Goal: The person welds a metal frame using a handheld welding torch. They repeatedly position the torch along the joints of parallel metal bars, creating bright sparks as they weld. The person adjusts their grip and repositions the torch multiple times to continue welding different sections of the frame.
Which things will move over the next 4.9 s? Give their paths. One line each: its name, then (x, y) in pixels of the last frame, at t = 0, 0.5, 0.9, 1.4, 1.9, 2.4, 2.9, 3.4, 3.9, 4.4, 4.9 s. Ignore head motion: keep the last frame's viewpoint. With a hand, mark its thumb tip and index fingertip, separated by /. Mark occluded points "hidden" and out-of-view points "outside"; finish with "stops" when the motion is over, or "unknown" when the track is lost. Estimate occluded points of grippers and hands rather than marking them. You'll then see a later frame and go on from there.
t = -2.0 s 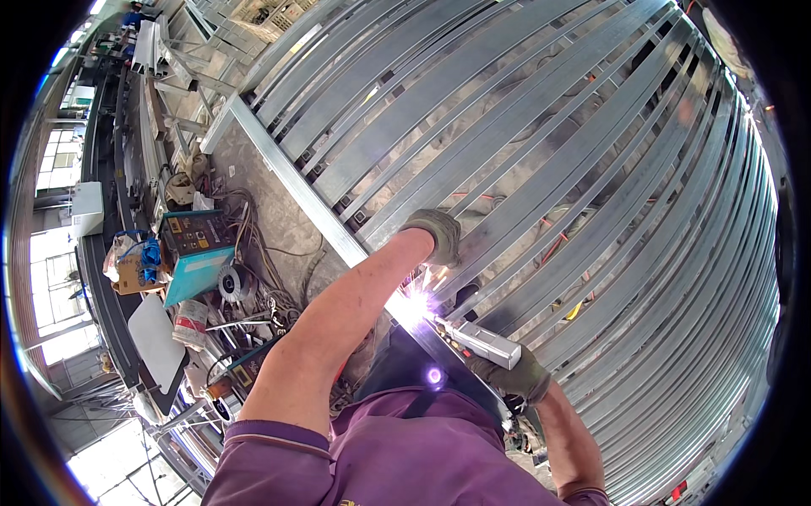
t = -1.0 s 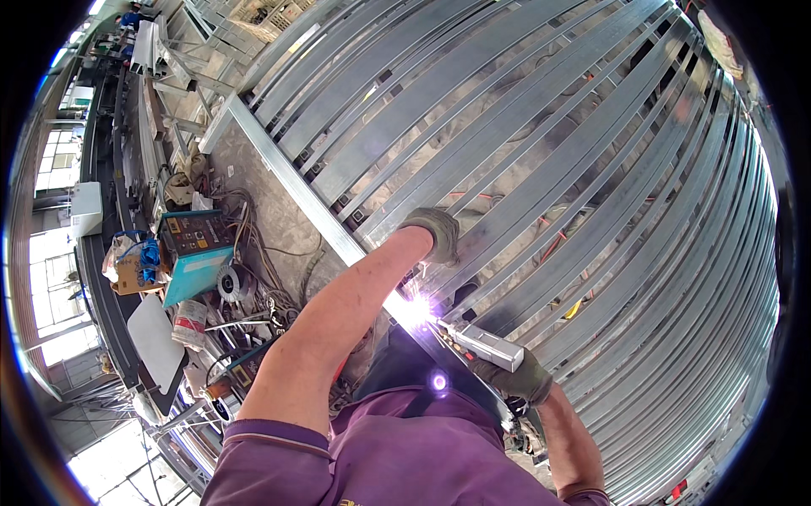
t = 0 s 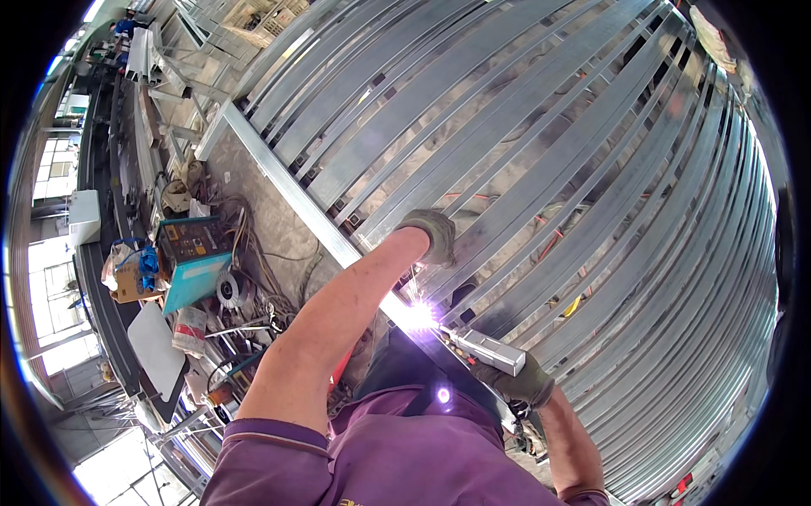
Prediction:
silver handheld welding torch: (489, 352) (492, 367) (470, 358) (434, 331) (453, 308) (448, 312) (445, 310) (446, 310) (448, 313) (452, 317) (457, 323)
left hand: (448, 266)/(431, 251) (447, 262)/(432, 248) (443, 226)/(425, 214) (443, 232)/(432, 226) stops
right hand: (475, 374)/(474, 356) (477, 390)/(483, 374) (451, 383)/(460, 360) (418, 356)/(429, 334) (436, 332)/(439, 315) (433, 338)/(436, 318) (432, 335)/(434, 316) (433, 337)/(434, 317) (434, 338)/(434, 319) (437, 339)/(439, 321) (441, 346)/(446, 331)

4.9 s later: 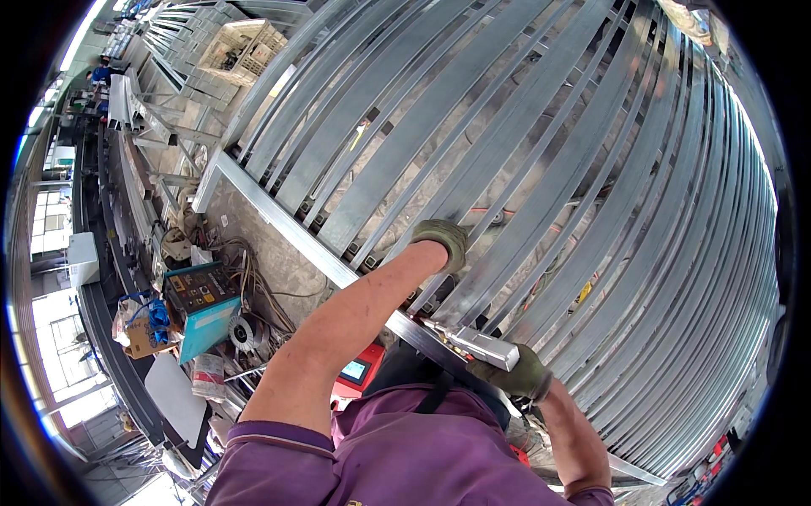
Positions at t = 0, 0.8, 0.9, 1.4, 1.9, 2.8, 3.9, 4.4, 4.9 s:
silver handheld welding torch: (484, 347) (476, 342) (475, 343) (473, 342) (476, 343) (489, 339) (453, 306) (438, 304) (437, 304)
left hand: (459, 260)/(448, 249) (461, 261)/(450, 250) (461, 260)/(450, 249) (458, 259)/(450, 249) (459, 259)/(449, 248) (431, 240)/(415, 221) stops
right hand: (472, 372)/(474, 355) (465, 366)/(466, 348) (464, 367)/(464, 348) (466, 368)/(470, 350) (465, 366)/(466, 351) (476, 365)/(476, 346) (439, 331)/(439, 311) (426, 332)/(425, 311) (432, 323)/(423, 307)

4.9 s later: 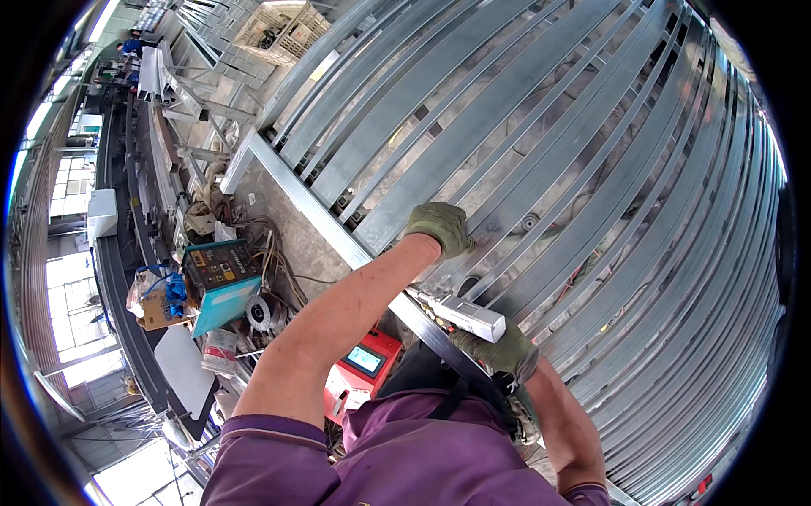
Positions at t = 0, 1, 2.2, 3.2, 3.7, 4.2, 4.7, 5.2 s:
silver handheld welding torch: (468, 316) (469, 318) (473, 322) (478, 325) (479, 326) (482, 329) (485, 331) (487, 333)
right hand: (460, 335)/(452, 317) (471, 330)/(453, 320) (478, 326)/(457, 321) (482, 326)/(461, 323) (479, 335)/(463, 327) (474, 342)/(464, 328) (471, 352)/(463, 334) (473, 354)/(466, 337)

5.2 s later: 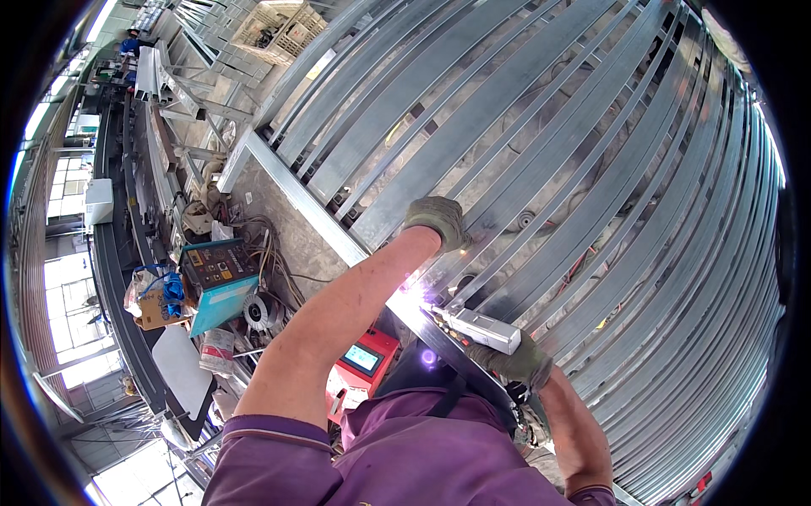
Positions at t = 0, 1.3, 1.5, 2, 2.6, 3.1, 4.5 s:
silver handheld welding torch: (484, 330) (489, 335) (491, 335) (492, 338) (492, 347) (488, 352) (471, 317)
right hand: (470, 351)/(462, 334) (475, 356)/(469, 338) (478, 356)/(472, 336) (477, 363)/(476, 338) (478, 371)/(481, 354) (474, 374)/(481, 355) (455, 343)/(456, 322)

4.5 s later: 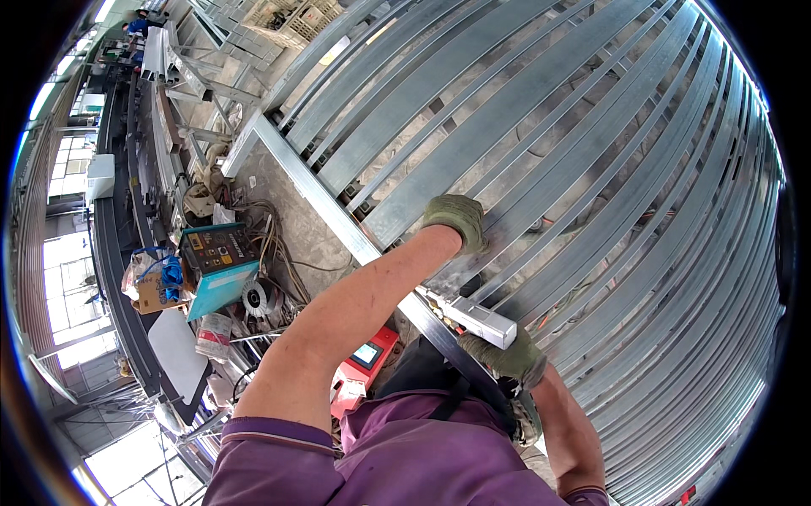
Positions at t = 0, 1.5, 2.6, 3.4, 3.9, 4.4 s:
silver handheld welding torch: (479, 321) (483, 324) (486, 328) (490, 331) (492, 333) (494, 336)
right hand: (462, 346)/(463, 325) (466, 351)/(466, 328) (473, 349)/(468, 332) (473, 357)/(473, 334) stops

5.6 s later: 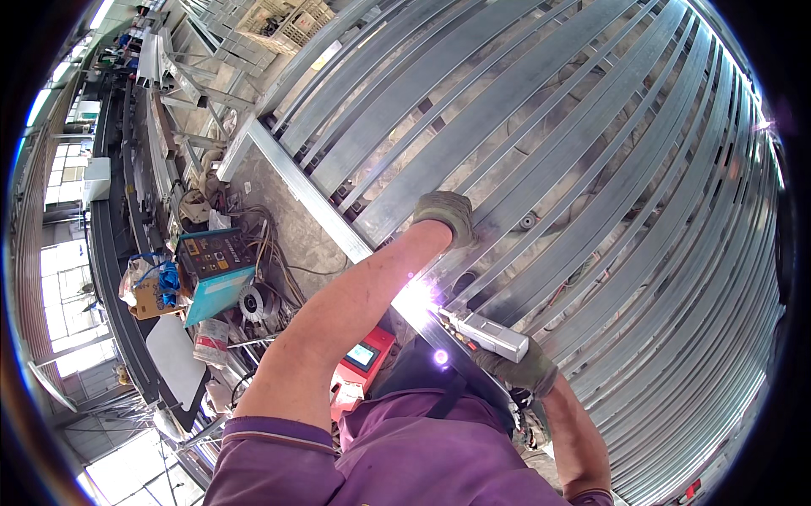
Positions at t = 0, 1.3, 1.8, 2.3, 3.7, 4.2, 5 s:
silver handheld welding torch: (492, 336) (497, 344) (495, 351) (491, 354) (509, 333) (505, 320) (464, 290)
left hand: (477, 242)/(453, 225) (480, 242)/(454, 223) (360, 198)/(354, 198) (309, 221)/(316, 231) (467, 208)/(439, 212) (482, 209)/(442, 208) (453, 211)/(441, 209)
right hand: (476, 361)/(476, 339) (480, 368)/(482, 347) (478, 376)/(482, 359) (477, 379)/(481, 359) (488, 362)/(489, 343) (482, 345)/(481, 321) (446, 318)/(445, 300)

